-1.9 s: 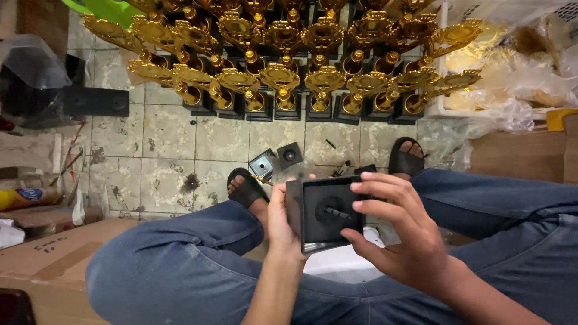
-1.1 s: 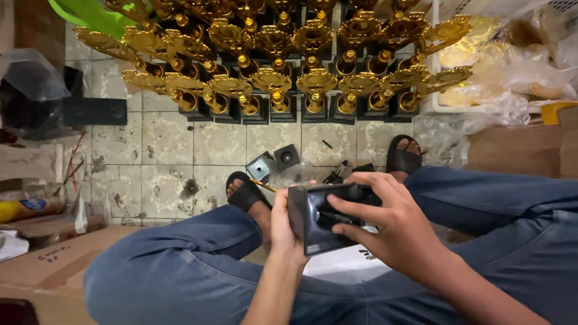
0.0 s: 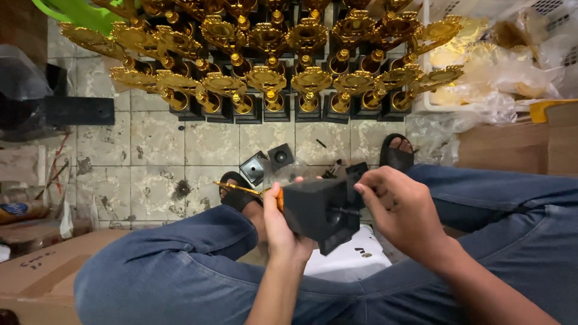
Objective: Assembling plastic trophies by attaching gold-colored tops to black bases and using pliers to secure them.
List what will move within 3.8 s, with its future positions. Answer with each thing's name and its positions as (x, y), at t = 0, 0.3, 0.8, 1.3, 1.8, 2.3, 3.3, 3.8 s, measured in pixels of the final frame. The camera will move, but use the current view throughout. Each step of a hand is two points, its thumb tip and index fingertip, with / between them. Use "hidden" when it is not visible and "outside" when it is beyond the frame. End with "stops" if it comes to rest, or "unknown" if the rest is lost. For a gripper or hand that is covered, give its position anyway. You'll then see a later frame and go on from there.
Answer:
gold trophy with black base: (303, 206) (293, 204) (316, 218) (311, 212) (287, 190) (263, 199) (259, 187) (256, 190)
left hand: (280, 180)/(298, 176) (270, 182)/(277, 180) (289, 188)/(312, 182) (291, 198)/(309, 193) (250, 176)/(288, 173) (254, 189)/(251, 187) (283, 180)/(250, 174) (315, 187)/(260, 182)
right hand: (361, 188)/(358, 180) (370, 185)/(368, 199) (333, 241)/(324, 206) (328, 232)/(320, 198) (351, 186)/(343, 163) (348, 185)/(335, 161) (343, 193)/(332, 168) (320, 194)/(322, 162)

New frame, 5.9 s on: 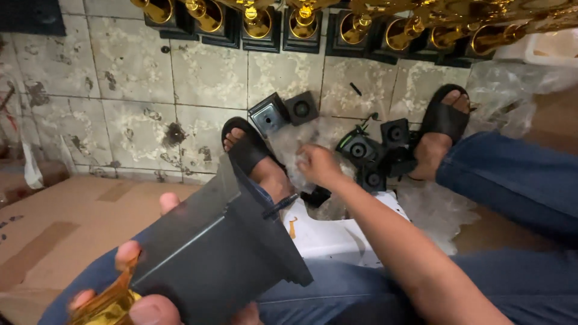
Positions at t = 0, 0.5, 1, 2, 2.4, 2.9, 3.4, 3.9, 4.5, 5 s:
gold trophy with black base: hidden hidden hidden (371, 216) (366, 215) (298, 203) (263, 201) (264, 203) (299, 196) (324, 199)
green and black pliers: (354, 137) (354, 137) (354, 137) (354, 137) (354, 137) (354, 137) (356, 135) (358, 132) outside outside
small black plastic nut: hidden hidden (333, 137) (515, 274) (515, 268) (385, 150) (343, 113) (343, 113) hidden hidden
small clear plastic bag: (296, 152) (322, 162) (336, 168) stops
right hand: (299, 166)/(299, 156) (332, 152)/(334, 143) (331, 140)/(332, 136) (543, 313)/(556, 293) (535, 302)/(560, 285) (464, 150)/(463, 140) (352, 129)/(357, 113) (352, 129)/(365, 127) outside outside

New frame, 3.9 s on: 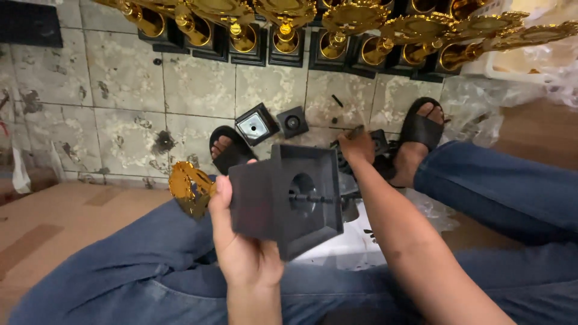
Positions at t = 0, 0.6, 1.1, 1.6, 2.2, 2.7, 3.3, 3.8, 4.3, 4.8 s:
gold trophy with black base: (253, 199) (284, 192) (307, 196) (328, 194) (324, 195) (326, 199) (326, 198) (326, 196) (333, 201) (332, 203)
green and black pliers: (348, 138) (563, 86) outside (510, 237) (437, 265) (421, 243) (417, 238) (419, 237) (421, 240) (423, 245)
left hand: (219, 187)/(249, 168) (258, 180)/(281, 175) (286, 185)/(308, 182) (306, 182)/(329, 175) (299, 183)/(324, 177) (304, 187)/(318, 181) (306, 187)/(317, 179) (306, 186)/(319, 177) (313, 189)/(327, 181) (313, 192)/(328, 184)
right hand: (342, 135)/(355, 133) outside outside (517, 249)/(506, 230) (435, 305)/(416, 276) (416, 277)/(412, 242) (414, 271)/(417, 243) (416, 270)/(424, 253) (418, 270)/(427, 253) (416, 272)/(427, 260)

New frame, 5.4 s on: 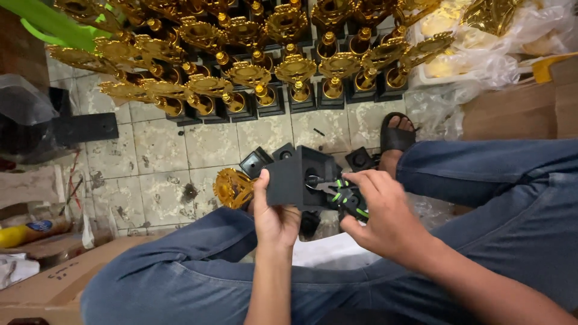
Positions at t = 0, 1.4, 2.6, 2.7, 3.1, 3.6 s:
gold trophy with black base: (278, 182) (280, 184) (296, 213) (300, 213) (302, 211) (210, 190)
green and black pliers: (343, 196) (342, 196) (355, 234) (356, 234) (357, 240) (360, 178)
left hand: (261, 175)/(273, 171) (262, 177)/(275, 174) (304, 190)/(294, 205) (304, 192)/(291, 209) (306, 190)/(288, 210) (225, 165)/(210, 175)
right hand: (350, 217)/(345, 174) (350, 219)/(344, 178) (346, 238)/(352, 251) (348, 239)/(353, 249) (347, 241)/(350, 246) (356, 191)/(361, 193)

